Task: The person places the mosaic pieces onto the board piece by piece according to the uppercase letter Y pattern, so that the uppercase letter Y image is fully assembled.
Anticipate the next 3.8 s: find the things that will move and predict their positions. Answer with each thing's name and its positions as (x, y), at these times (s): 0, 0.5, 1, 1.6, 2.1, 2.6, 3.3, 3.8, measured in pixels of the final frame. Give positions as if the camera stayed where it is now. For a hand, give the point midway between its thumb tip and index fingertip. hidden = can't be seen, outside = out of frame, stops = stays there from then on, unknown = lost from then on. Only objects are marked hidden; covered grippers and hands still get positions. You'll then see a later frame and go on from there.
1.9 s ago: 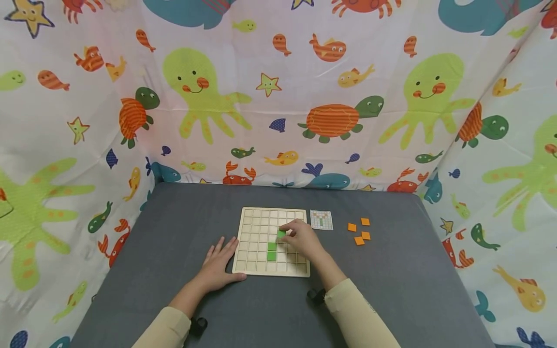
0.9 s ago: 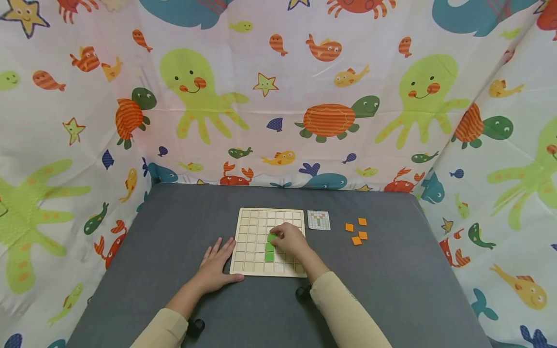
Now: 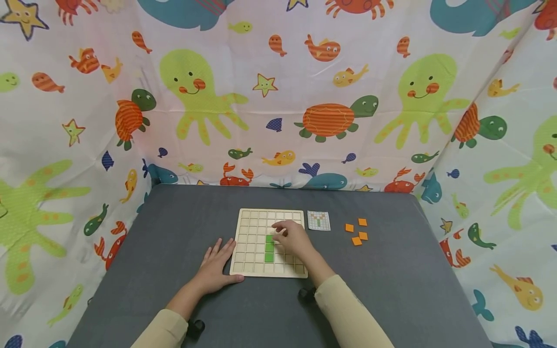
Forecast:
right hand: (275, 230) (294, 225) (320, 221) (342, 224) (355, 226) (365, 232) stops

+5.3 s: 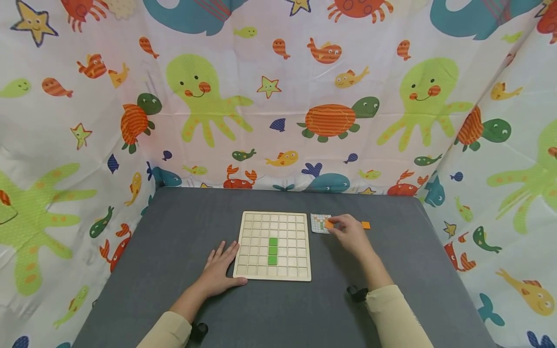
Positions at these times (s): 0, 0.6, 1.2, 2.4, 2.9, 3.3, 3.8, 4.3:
orange square mosaic tile: (329, 223) (312, 224) (296, 221) (267, 227) (261, 225) (260, 225) stops
right hand: (330, 224) (313, 224) (297, 221) (268, 226) (264, 225) (263, 224) (261, 224) (258, 224)

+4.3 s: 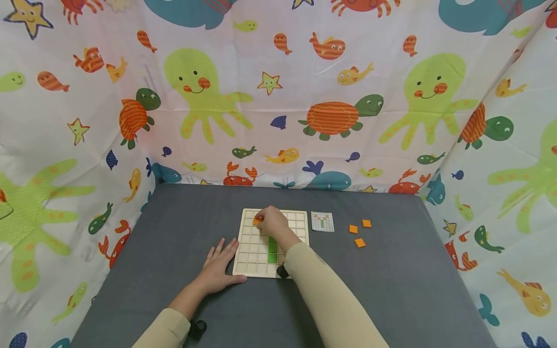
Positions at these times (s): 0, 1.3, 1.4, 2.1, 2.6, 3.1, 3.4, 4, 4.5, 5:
right hand: (258, 222) (267, 215) (270, 216) (293, 224) (312, 229) (330, 233) (342, 233) (360, 235) (361, 240) (359, 244)

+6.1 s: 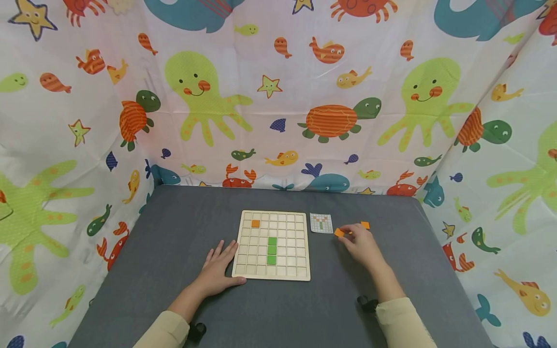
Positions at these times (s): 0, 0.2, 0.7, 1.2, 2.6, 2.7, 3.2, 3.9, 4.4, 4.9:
orange square mosaic tile: (339, 233) (333, 232) (319, 231) (307, 230) (279, 228) (277, 228) (269, 228) (264, 231) stops
right hand: (340, 234) (334, 233) (320, 232) (308, 231) (281, 228) (279, 228) (271, 228) (267, 231) stops

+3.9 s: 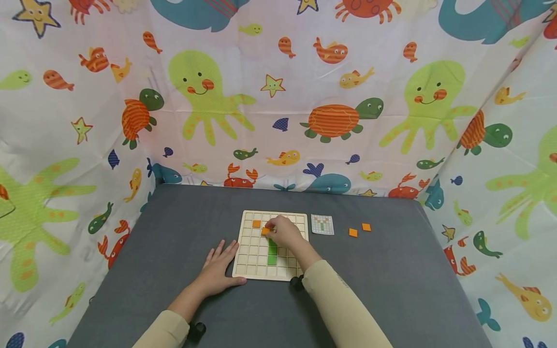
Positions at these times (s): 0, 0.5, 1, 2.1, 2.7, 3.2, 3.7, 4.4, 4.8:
right hand: (268, 231) (268, 231) (267, 230) (284, 223) (311, 221) (332, 223) (348, 226) (352, 232) (352, 234)

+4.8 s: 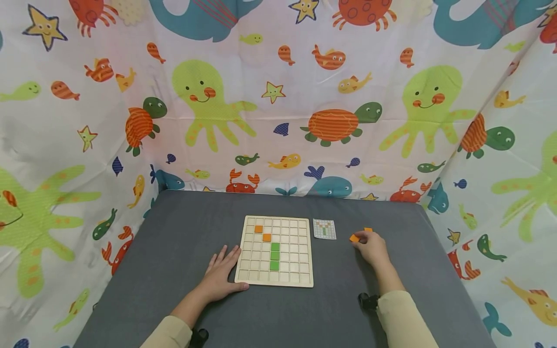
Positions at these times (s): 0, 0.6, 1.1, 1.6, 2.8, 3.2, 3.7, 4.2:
orange square mosaic tile: (354, 239) (346, 236) (331, 234) (321, 233) (298, 232) (292, 233) (286, 235) (285, 237)
right hand: (354, 238) (347, 236) (332, 234) (322, 232) (300, 232) (293, 232) (287, 235) (287, 237)

